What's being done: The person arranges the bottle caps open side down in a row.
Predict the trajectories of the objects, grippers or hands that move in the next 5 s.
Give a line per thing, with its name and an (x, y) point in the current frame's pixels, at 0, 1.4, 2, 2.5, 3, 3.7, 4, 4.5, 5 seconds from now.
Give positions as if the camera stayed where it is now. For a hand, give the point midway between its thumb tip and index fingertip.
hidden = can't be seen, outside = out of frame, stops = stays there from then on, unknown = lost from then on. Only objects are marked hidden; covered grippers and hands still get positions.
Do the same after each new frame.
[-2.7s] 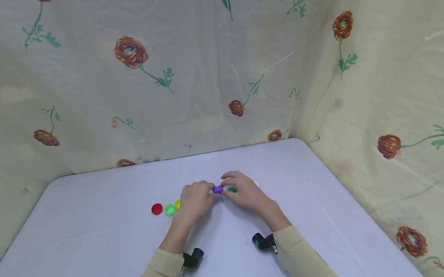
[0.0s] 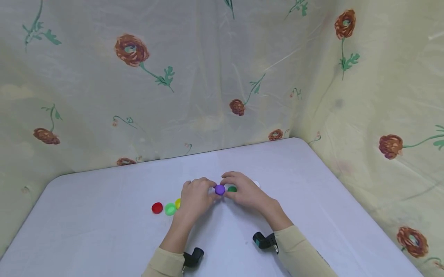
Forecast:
left hand: (224, 188) (225, 191) (221, 191) (215, 194) (211, 194) (212, 191) (211, 190) stops
right hand: (227, 186) (230, 190) (225, 189) (219, 191) (215, 193) (213, 192) (214, 190) (215, 187) (217, 189)

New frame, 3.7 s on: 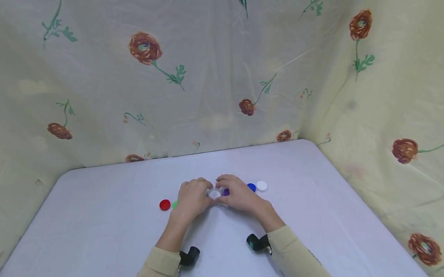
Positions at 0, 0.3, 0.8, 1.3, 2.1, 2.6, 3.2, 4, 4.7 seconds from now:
right hand: (220, 191) (221, 189) (223, 186) (225, 188) (226, 188) (224, 183) (224, 186) (225, 189) (225, 191)

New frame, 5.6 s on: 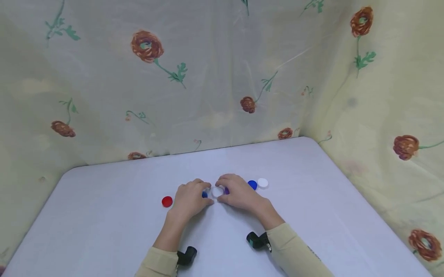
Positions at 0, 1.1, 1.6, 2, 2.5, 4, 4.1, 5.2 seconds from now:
left hand: (218, 189) (206, 193) (207, 192) (208, 190) (208, 189) stops
right hand: (222, 188) (210, 192) (209, 192) (210, 189) (211, 188) stops

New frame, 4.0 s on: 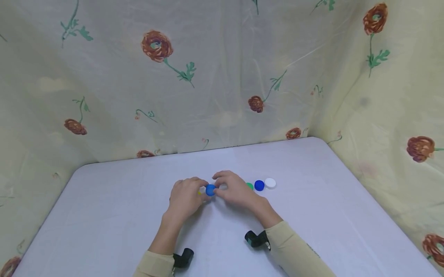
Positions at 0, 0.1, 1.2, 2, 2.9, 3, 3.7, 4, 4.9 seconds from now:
left hand: (215, 187) (215, 187) (216, 186) (214, 186) (216, 189) (216, 189) (214, 188) (209, 190) (201, 192)
right hand: (220, 187) (220, 186) (219, 185) (218, 185) (220, 188) (220, 188) (218, 187) (213, 188) (204, 191)

